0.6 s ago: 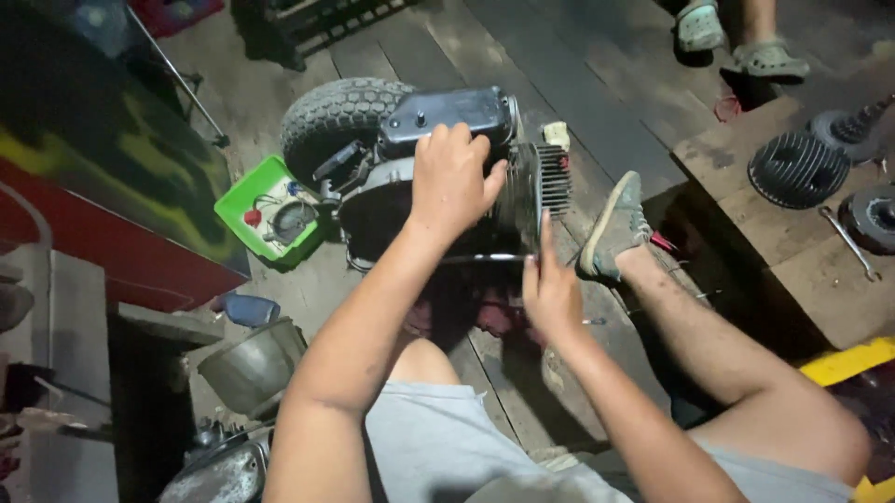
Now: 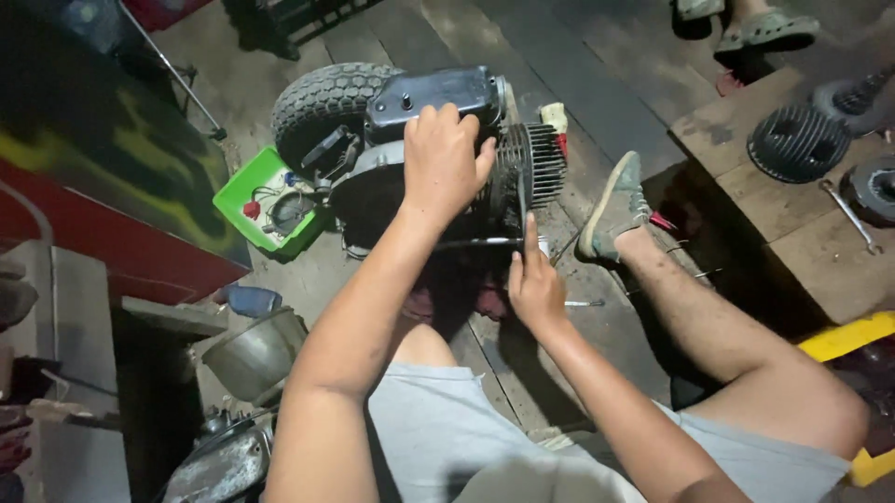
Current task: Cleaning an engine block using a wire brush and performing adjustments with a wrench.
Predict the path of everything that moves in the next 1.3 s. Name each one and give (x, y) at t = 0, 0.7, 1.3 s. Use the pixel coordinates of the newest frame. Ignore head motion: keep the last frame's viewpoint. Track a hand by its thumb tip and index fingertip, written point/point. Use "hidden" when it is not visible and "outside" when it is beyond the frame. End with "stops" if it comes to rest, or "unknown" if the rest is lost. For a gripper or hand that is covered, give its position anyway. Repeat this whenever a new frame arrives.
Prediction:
long narrow wire brush: (527, 189) (524, 184) (525, 169)
left hand: (489, 147)/(468, 140) (488, 148)/(464, 140) (538, 202)/(499, 214)

